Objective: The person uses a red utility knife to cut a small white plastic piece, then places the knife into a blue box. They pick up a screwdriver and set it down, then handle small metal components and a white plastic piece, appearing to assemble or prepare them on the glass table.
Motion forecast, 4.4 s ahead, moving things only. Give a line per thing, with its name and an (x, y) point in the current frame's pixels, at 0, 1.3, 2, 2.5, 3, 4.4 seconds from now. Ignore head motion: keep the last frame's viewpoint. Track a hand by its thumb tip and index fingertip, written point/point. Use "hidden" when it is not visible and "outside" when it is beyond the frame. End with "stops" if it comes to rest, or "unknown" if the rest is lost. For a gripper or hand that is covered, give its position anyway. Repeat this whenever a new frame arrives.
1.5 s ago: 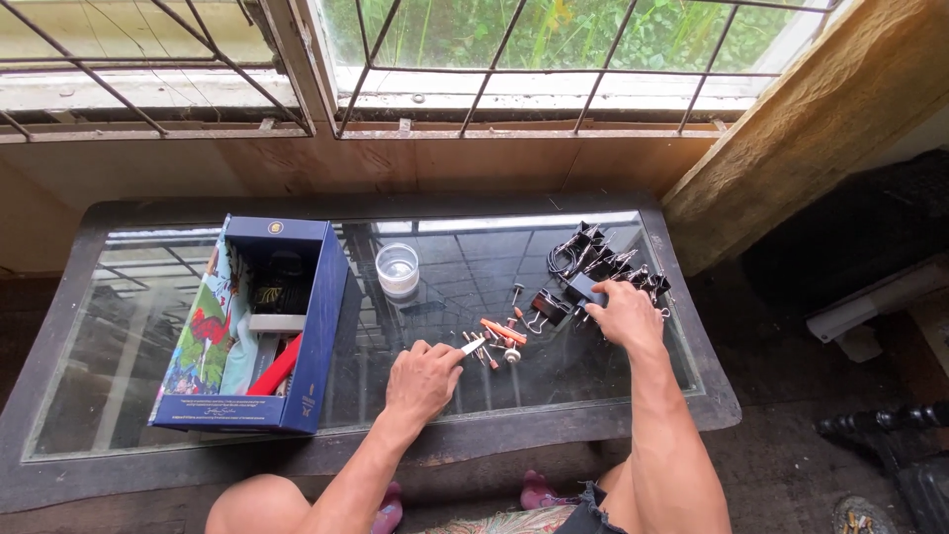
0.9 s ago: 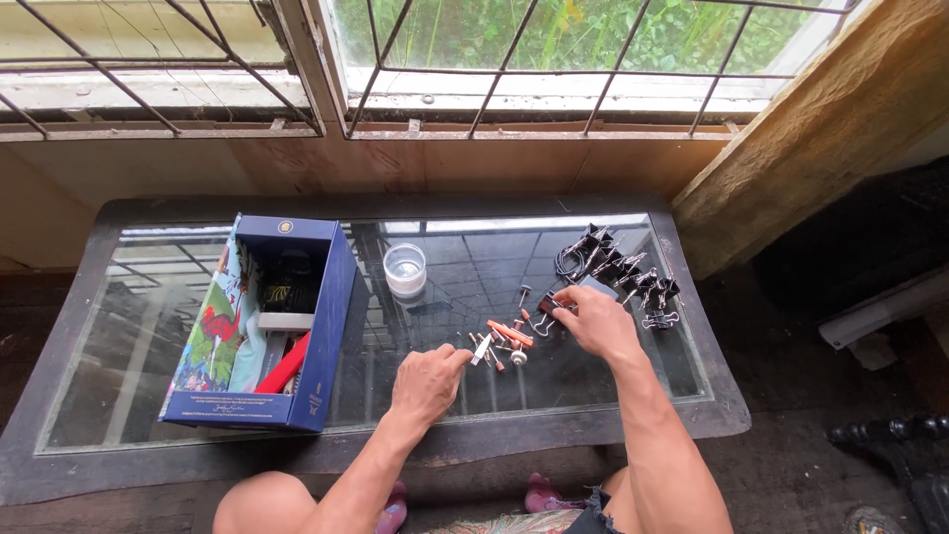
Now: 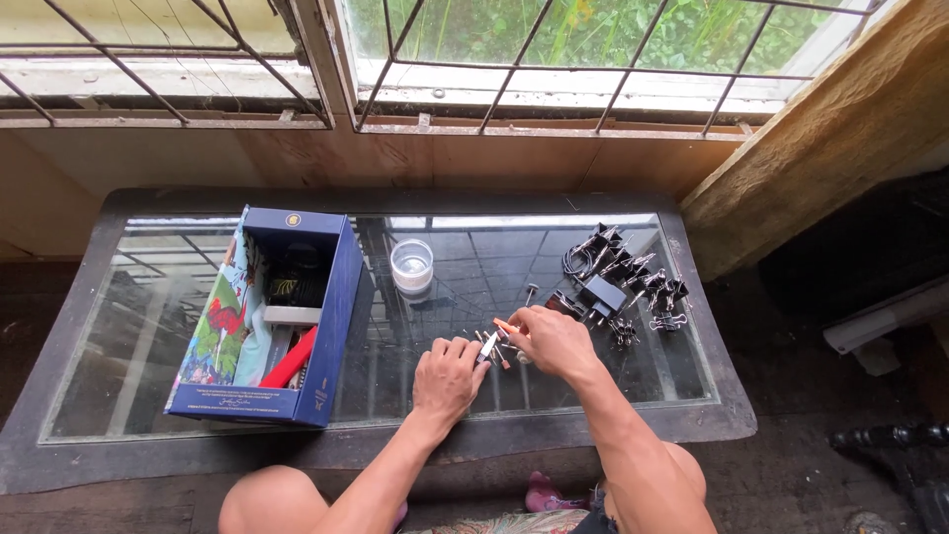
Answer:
small white plastic piece: (488, 346) (486, 338) (480, 331) (486, 325) (493, 322) (474, 326)
left hand: (485, 364)/(477, 350) (467, 344)/(464, 346) (473, 340)/(471, 330) (461, 335)/(465, 327) (468, 343)/(465, 343) (461, 337)/(458, 333)
right hand: (511, 338)/(512, 329) (497, 345)/(497, 338) (490, 337)/(491, 330) (496, 330)/(498, 325) (501, 329)/(506, 323) (486, 327)/(484, 320)

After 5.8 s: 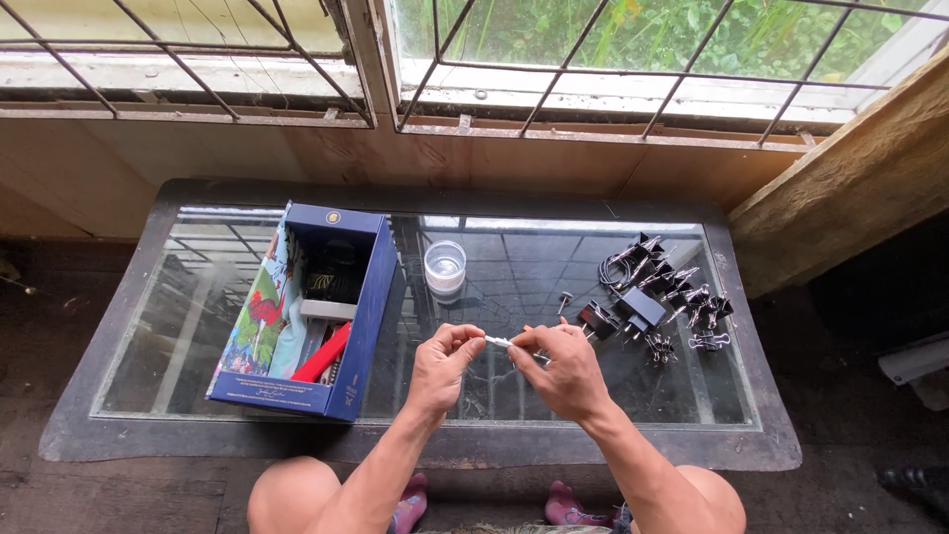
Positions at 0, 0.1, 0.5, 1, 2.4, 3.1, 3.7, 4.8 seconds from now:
small white plastic piece: (498, 341) (501, 339) (504, 337) (500, 345) (505, 342) (500, 337) (536, 308) (555, 298)
small clear plastic cup: (445, 267) (445, 267) (445, 267) (445, 267) (445, 267) (445, 267) (449, 269) (454, 329)
left hand: (485, 338)/(484, 332) (487, 340)/(486, 333) (484, 339)/(487, 333) (487, 341)/(488, 333) (489, 342)/(491, 337) (486, 340)/(487, 338) (464, 285)/(458, 286) (449, 320)/(451, 323)
right hand: (510, 348)/(509, 345) (512, 347)/(511, 343) (520, 345)/(517, 341) (515, 348)/(510, 345) (518, 348)/(515, 344) (517, 345)/(516, 341) (549, 317)/(550, 317) (566, 309)/(566, 305)

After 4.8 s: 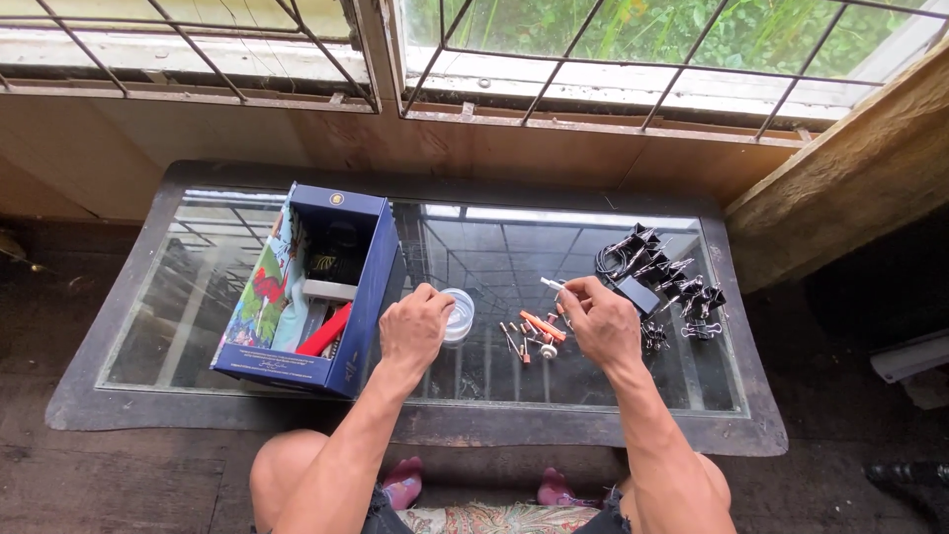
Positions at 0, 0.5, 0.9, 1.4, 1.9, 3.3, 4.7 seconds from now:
small white plastic piece: (553, 285) (556, 303) (560, 300) (507, 312) (506, 317) (504, 319) (497, 326)
small thin metal bit: (504, 329) (498, 327) (493, 325) stops
left hand: (449, 305)/(450, 308) (519, 338)/(514, 324) (511, 330)/(517, 326) (481, 320)/(485, 317) (491, 322)/(486, 314) (486, 327)/(481, 311) (489, 334)/(481, 316)
right hand: (563, 295)/(564, 291) (570, 308)/(567, 306) (575, 305)/(572, 303) (517, 318)/(515, 311) (517, 325)/(514, 316) (516, 324)/(514, 322) (510, 329)/(506, 326)

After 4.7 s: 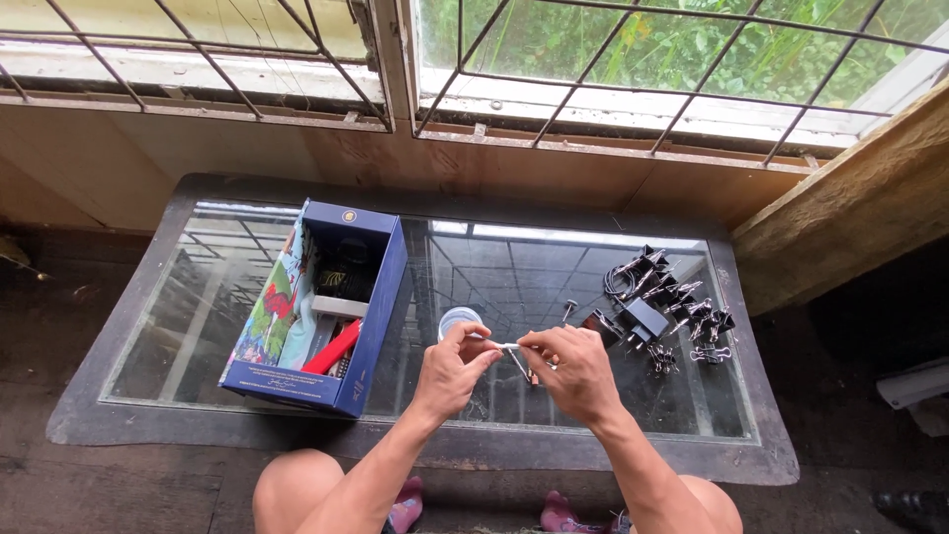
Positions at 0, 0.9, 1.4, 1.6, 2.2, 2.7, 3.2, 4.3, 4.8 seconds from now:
left hand: (500, 354)/(492, 335) (499, 350)/(484, 335) (500, 353)/(485, 333) (497, 351)/(483, 332) (499, 352)/(483, 334) (499, 353)/(484, 335) (499, 352)/(484, 334) (507, 359)/(495, 334) (508, 350)/(510, 343)

